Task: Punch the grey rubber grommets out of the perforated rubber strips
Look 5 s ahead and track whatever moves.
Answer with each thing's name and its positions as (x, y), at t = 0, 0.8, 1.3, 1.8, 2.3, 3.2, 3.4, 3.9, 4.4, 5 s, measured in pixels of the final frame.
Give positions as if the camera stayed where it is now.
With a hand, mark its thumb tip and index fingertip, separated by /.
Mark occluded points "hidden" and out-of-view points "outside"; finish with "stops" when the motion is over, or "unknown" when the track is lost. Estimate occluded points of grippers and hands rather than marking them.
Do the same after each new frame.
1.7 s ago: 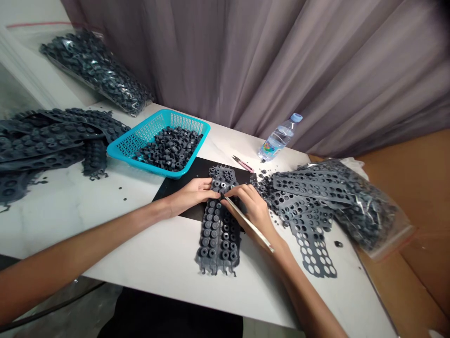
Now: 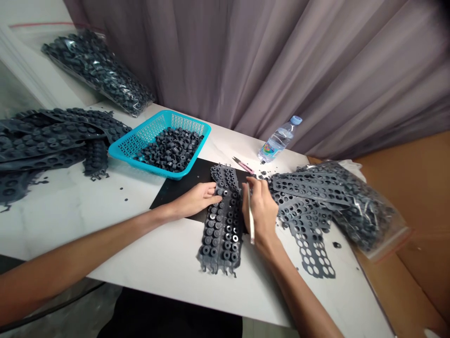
thin white poking stick: (250, 214) (242, 227) (242, 225) (239, 227) (256, 213) (254, 223) (249, 226) stops
right hand: (247, 186)/(247, 179) (222, 202)/(223, 198) (222, 199)/(224, 195) (222, 197)/(221, 191) (250, 185)/(251, 179) (231, 200)/(233, 197) (227, 202)/(229, 199) (226, 202)/(227, 201) (226, 202)/(228, 200) (228, 197)/(226, 191)

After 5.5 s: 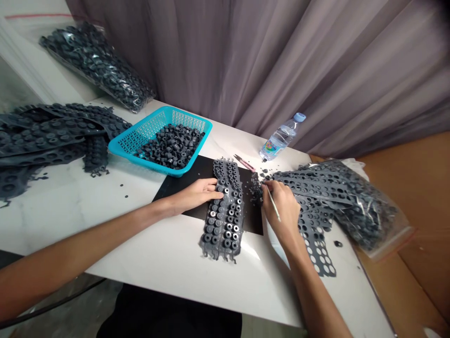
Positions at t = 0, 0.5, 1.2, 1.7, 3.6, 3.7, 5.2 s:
thin white poking stick: (273, 203) (257, 216) (247, 222) stops
left hand: (228, 195)/(232, 188) (222, 191)/(229, 191) (224, 192)/(226, 194) (224, 190)/(232, 190) (224, 193)/(217, 198) (225, 195)/(220, 198) (223, 194)/(216, 199)
right hand: (266, 185)/(265, 185) (238, 192)/(240, 191) (225, 200)/(226, 195) (227, 197)/(226, 189) (225, 199)/(226, 196) (225, 199)/(226, 193) (226, 197)/(227, 192)

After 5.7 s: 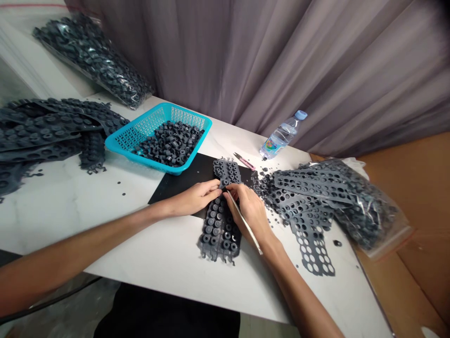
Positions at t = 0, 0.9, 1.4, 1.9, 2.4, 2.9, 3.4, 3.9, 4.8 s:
thin white poking stick: (245, 222) (251, 223) (254, 222) (254, 224) (252, 224) (256, 218) (255, 224) (250, 225) (280, 203)
right hand: (226, 195)/(227, 189) (229, 197)/(232, 197) (232, 195)/(233, 194) (230, 198)/(231, 196) (230, 198)/(229, 189) (239, 190)/(237, 182) (229, 200)/(231, 197) (229, 197)/(228, 189) (272, 184)/(274, 180)

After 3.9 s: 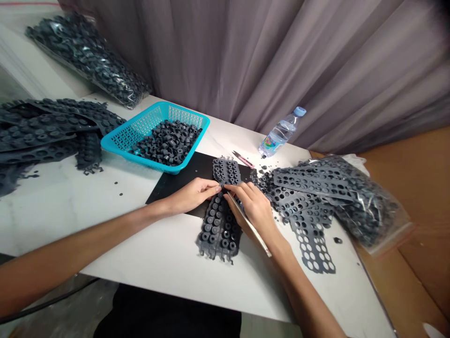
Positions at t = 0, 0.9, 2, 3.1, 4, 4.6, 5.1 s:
grey rubber grommet strip: (222, 207) (226, 204) (224, 193) (225, 195) (223, 196) (222, 198) (225, 200)
thin white poking stick: (249, 223) (280, 201) (250, 221) (258, 215) (255, 222) (248, 227) (270, 210)
left hand: (223, 190)/(222, 199) (225, 190)/(225, 195) (223, 185)/(225, 178) (222, 187)/(224, 187) (223, 188)/(227, 188) (224, 191)/(230, 186) (225, 195)/(227, 191)
right hand: (228, 195)/(226, 188) (271, 182)/(274, 178) (230, 195)/(228, 190) (230, 197)/(229, 192) (229, 198)/(230, 194) (229, 198)/(226, 191) (267, 181)/(269, 176)

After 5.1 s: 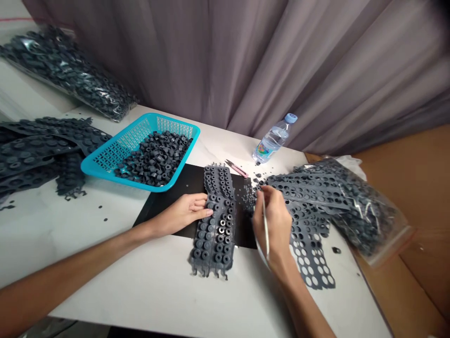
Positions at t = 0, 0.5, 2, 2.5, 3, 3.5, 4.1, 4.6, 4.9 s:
grey rubber grommet strip: (217, 219) (216, 219) (218, 218) (216, 208) (216, 207) (216, 207) (216, 208) (217, 210) (214, 211)
thin white poking stick: (265, 226) (250, 241) (252, 228) (265, 231) (241, 240) (237, 240) (237, 241) (275, 220) (243, 246)
left hand: (217, 214)/(220, 207) (214, 207)/(223, 204) (212, 207)/(209, 215) (210, 197)/(211, 196) (209, 194)/(210, 199) (209, 195)/(213, 194) (214, 208)/(218, 200) (214, 208)/(222, 203) (213, 205)/(222, 200)
right hand: (260, 195)/(262, 189) (226, 211)/(225, 207) (247, 194)/(250, 187) (238, 205)/(238, 197) (218, 214)/(217, 210) (216, 212)/(217, 204) (218, 208)/(216, 199) (259, 194)/(264, 184) (218, 216)/(217, 212)

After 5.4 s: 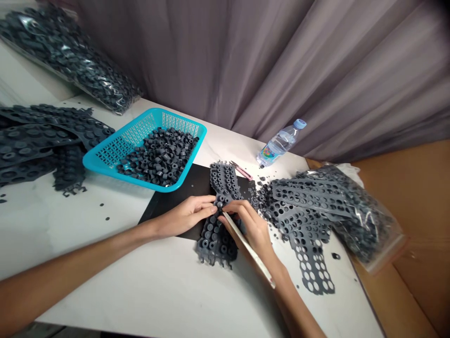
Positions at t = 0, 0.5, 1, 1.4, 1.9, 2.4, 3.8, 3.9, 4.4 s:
thin white poking stick: (248, 249) (255, 239) (272, 241) (255, 250) (251, 250) (247, 253) (244, 253) (240, 255) (266, 232)
left hand: (221, 208)/(228, 205) (221, 213)/(219, 220) (220, 202)/(214, 211) (217, 197)/(215, 204) (222, 211)/(222, 201) (221, 216)/(223, 205) (220, 206)/(228, 205) (220, 207)/(227, 205) (218, 204)/(221, 209)
right hand: (224, 219)/(224, 211) (246, 201)/(246, 193) (243, 211)/(244, 205) (226, 220)/(227, 216) (226, 217)/(227, 207) (226, 214)/(226, 208) (224, 215)/(223, 205) (222, 215)/(221, 204) (260, 199)/(262, 191)

